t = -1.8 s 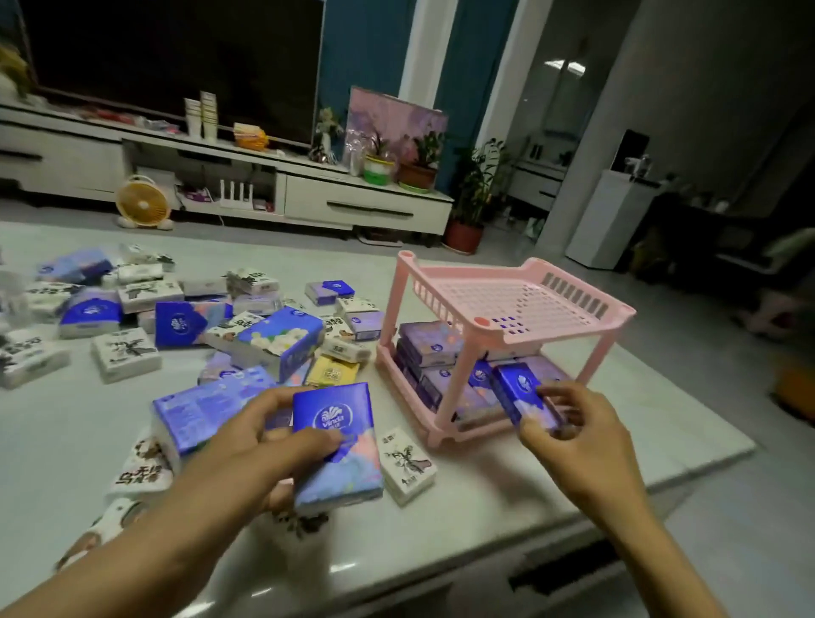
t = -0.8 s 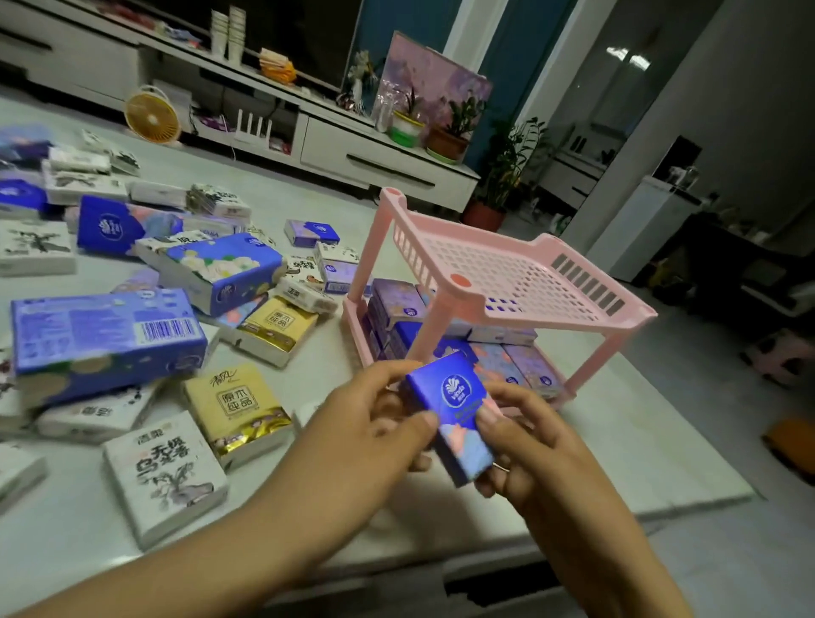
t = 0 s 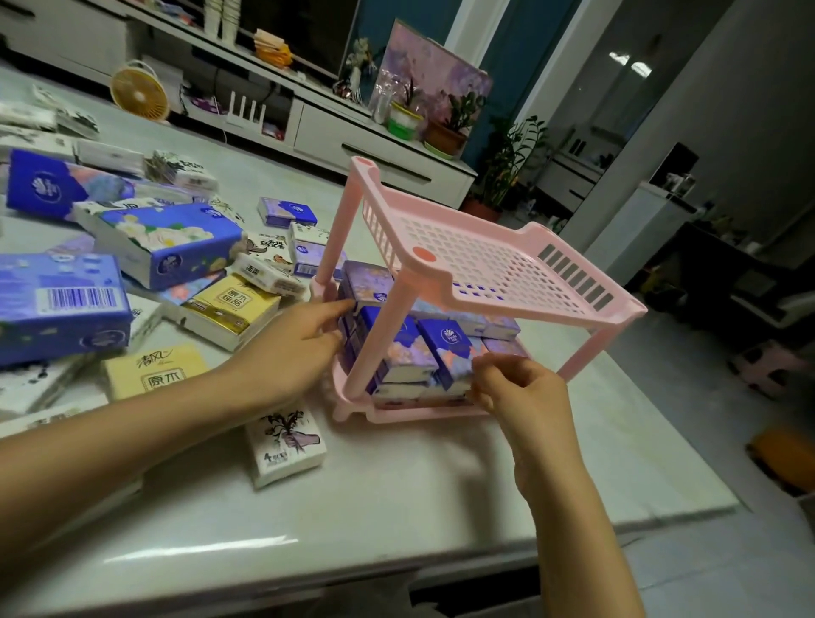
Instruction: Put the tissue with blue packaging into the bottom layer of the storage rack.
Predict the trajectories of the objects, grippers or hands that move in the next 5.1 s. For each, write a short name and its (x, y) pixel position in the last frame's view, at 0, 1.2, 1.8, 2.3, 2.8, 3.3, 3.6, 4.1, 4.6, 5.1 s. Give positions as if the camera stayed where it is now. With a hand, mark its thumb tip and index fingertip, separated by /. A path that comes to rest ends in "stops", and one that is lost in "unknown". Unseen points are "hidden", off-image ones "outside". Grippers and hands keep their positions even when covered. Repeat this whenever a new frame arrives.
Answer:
blue tissue pack: hidden hidden hidden hidden outside outside outside outside outside (541, 394)
blue tissue pack: hidden hidden hidden hidden hidden hidden hidden hidden outside (225, 447)
left hand: (338, 321)/(364, 286) (339, 328)/(377, 334) outside outside unknown
right hand: (474, 360)/(466, 361) (417, 369)/(428, 343) (107, 468)/(62, 455) outside outside outside outside outside outside (547, 394)/(546, 387)

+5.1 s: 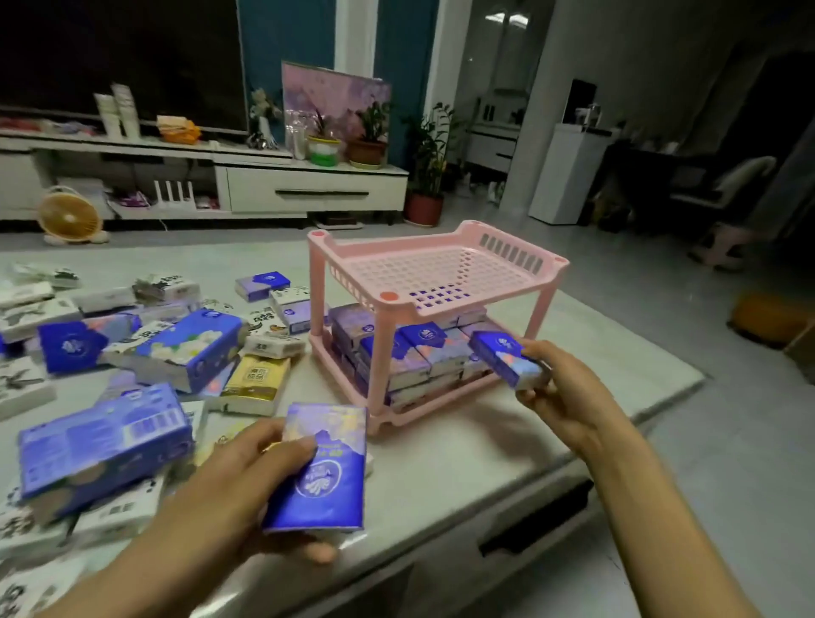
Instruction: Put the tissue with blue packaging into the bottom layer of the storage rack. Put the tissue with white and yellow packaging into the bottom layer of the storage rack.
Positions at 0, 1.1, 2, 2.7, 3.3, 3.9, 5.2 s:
blue tissue pack: (508, 358) (466, 336) stops
blue tissue pack: (320, 468) (494, 369) (506, 334) (503, 330) (498, 326) (494, 332) (494, 332)
left hand: (335, 448)/(337, 456) (492, 363)/(496, 366) (471, 403)/(455, 370) (455, 407)/(426, 369) (456, 405)/(448, 363) (40, 490)/(89, 475) outside
right hand: (516, 355)/(512, 351) (503, 325)/(489, 345) (523, 323)/(530, 326) (504, 328)/(501, 315) (476, 336)/(469, 323) (290, 451)/(264, 458) outside

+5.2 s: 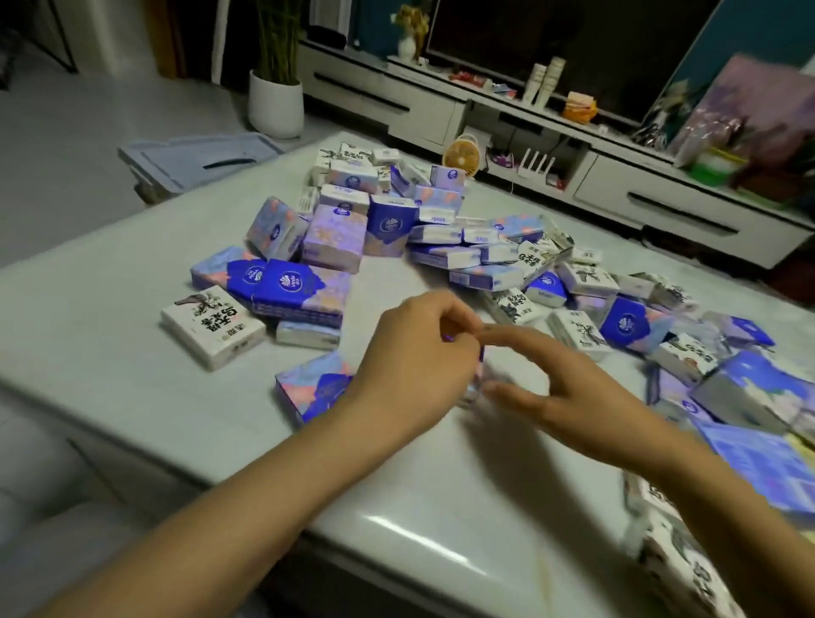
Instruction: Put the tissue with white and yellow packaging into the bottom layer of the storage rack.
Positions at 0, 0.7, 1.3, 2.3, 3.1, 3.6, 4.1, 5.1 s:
white tissue pack with black lettering: (681, 567) (673, 586) (806, 586) outside outside outside outside outside
left hand: (459, 333)/(489, 329) outside/(731, 534) outside outside outside outside outside outside
right hand: (476, 380)/(457, 334) outside/(717, 564) outside outside outside outside outside outside

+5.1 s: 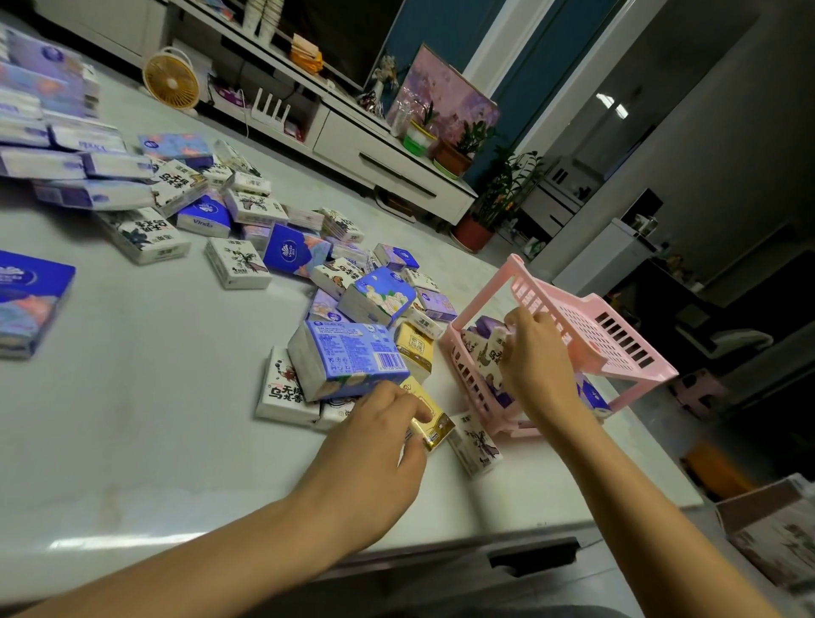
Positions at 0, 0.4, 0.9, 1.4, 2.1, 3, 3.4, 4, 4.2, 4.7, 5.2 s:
white tissue pack with black lettering: (497, 361) (483, 366) (419, 439) (427, 440) (428, 441) (438, 451) (423, 440) (504, 374) (502, 374) (500, 372) (492, 379)
left hand: (420, 413)/(440, 398) (424, 420)/(437, 387) (445, 453)/(435, 401) (452, 449)/(438, 405) (455, 449)/(438, 409) (465, 464)/(443, 418) (457, 462)/(439, 389) (440, 418)/(447, 375) (439, 419)/(446, 376) (436, 420)/(443, 382) (436, 421)/(443, 386)
right hand: (509, 344)/(507, 316) (486, 359)/(483, 329) (503, 375)/(490, 355) (497, 355)/(478, 330) (486, 349)/(479, 334) (482, 344)/(473, 332) (417, 437)/(407, 393) (512, 377)/(515, 336) (520, 363)/(515, 338) (518, 350)/(516, 336) (508, 375)/(506, 362)

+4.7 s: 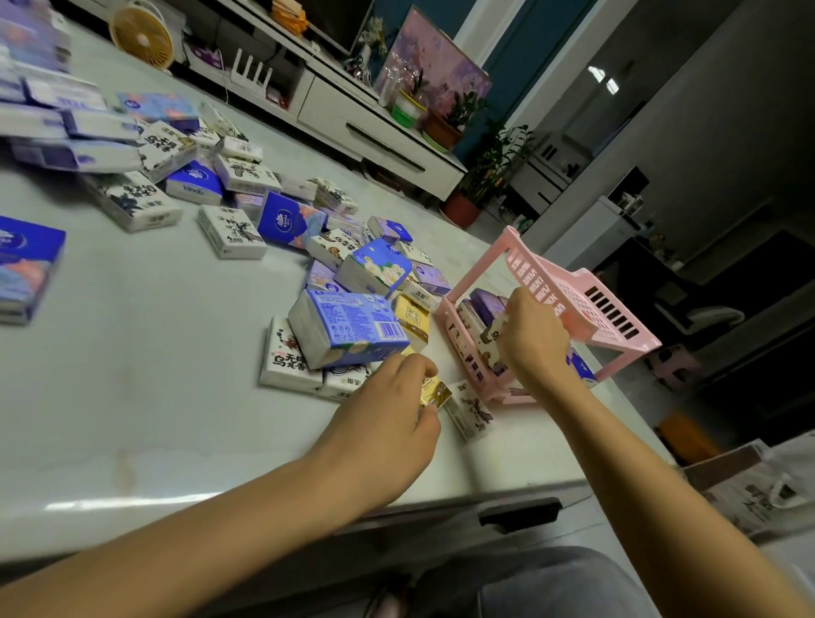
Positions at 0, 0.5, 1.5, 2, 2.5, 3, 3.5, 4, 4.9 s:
white tissue pack with purple vase print: (467, 409) (467, 409) (492, 413) (613, 426) (665, 397) (636, 384) (620, 412) (638, 436) (607, 416)
white tissue pack with black lettering: (419, 294) (419, 294) (419, 294) (428, 271) (577, 375) (568, 362) (502, 276) (515, 390) (551, 402)
pink two-tier storage rack: (545, 320) (545, 320) (545, 320) (545, 320) (545, 320) (551, 331) (560, 333) (567, 340) (567, 340)
left hand: (438, 385)/(444, 349) (438, 386)/(444, 353) (471, 351)/(486, 335) (436, 305)/(416, 291) (589, 397)/(603, 383) (571, 372)/(576, 336) (508, 298)/(510, 283) (523, 388)/(540, 382) (570, 418)/(580, 392)
right hand: (513, 321)/(510, 307) (502, 345)/(500, 333) (471, 418)/(482, 403) (596, 437)/(579, 415) (653, 395)/(648, 388) (626, 381)/(620, 375) (600, 413)/(613, 397) (620, 445)/(613, 406) (583, 412)/(609, 395)

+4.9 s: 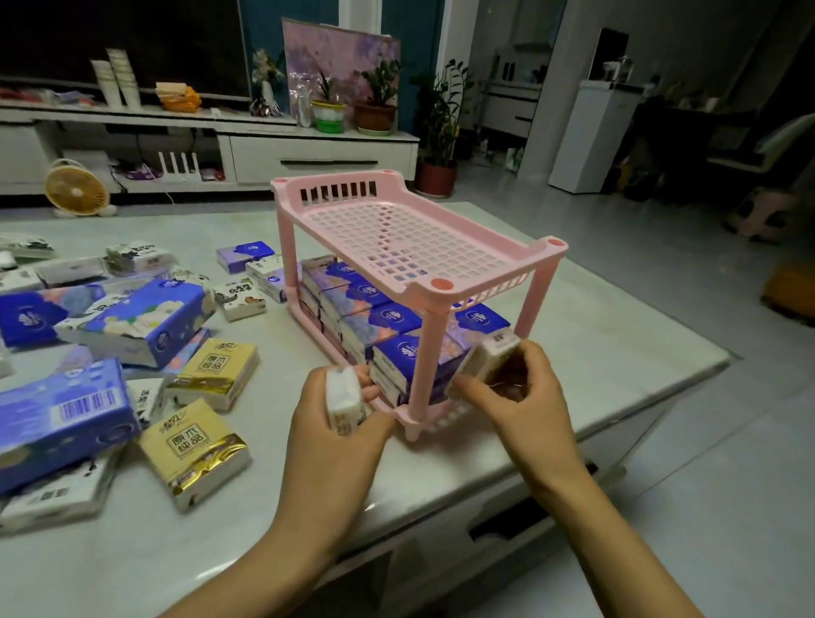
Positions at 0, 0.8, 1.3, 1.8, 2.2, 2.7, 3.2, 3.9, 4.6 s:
white tissue pack with purple vase print: (485, 367) (461, 369) (453, 379) (450, 372) stops
white tissue pack with black lettering: (344, 398) (345, 398) (387, 454) (445, 453) (512, 412) (509, 348) (481, 353) (479, 360) (501, 346)
left hand: (397, 404)/(385, 364) (388, 403)/(378, 364) (436, 447)/(410, 418) (490, 467)/(448, 347) (538, 418)/(520, 356) (475, 460)/(476, 401) (402, 370)/(395, 327) (403, 368)/(391, 326) (319, 327)/(309, 292)
right hand: (454, 375)/(483, 336) (423, 374)/(456, 323) (433, 381)/(446, 357) (492, 401)/(463, 376) (502, 412)/(491, 377) (511, 319)/(520, 334) (485, 325)/(495, 349) (500, 330)/(502, 345) (408, 326)/(441, 285)

